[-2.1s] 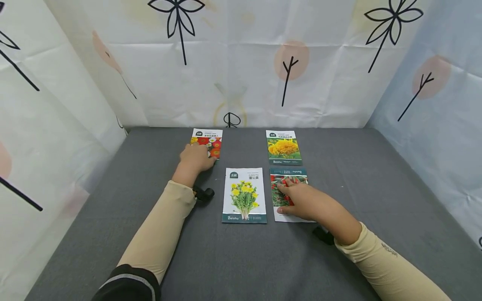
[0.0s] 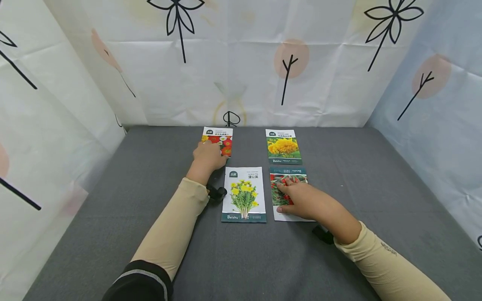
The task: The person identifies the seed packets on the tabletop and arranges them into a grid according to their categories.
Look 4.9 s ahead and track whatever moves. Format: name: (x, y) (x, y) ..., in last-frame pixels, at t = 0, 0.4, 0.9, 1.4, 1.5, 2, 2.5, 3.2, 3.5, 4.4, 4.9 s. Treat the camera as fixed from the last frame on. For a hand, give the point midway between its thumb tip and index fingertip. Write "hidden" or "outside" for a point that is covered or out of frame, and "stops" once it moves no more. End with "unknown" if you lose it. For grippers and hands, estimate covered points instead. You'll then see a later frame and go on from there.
red and mixed-color flower seed packet: (217, 143) (219, 143) (222, 143) (224, 143) (225, 143) (227, 143) (230, 143) (234, 142) (236, 142) (241, 143) (243, 143)
left hand: (221, 154) (223, 154) (226, 154) (228, 154) (229, 154) (231, 153) (234, 154) (239, 153) (240, 153) (247, 153) (250, 152)

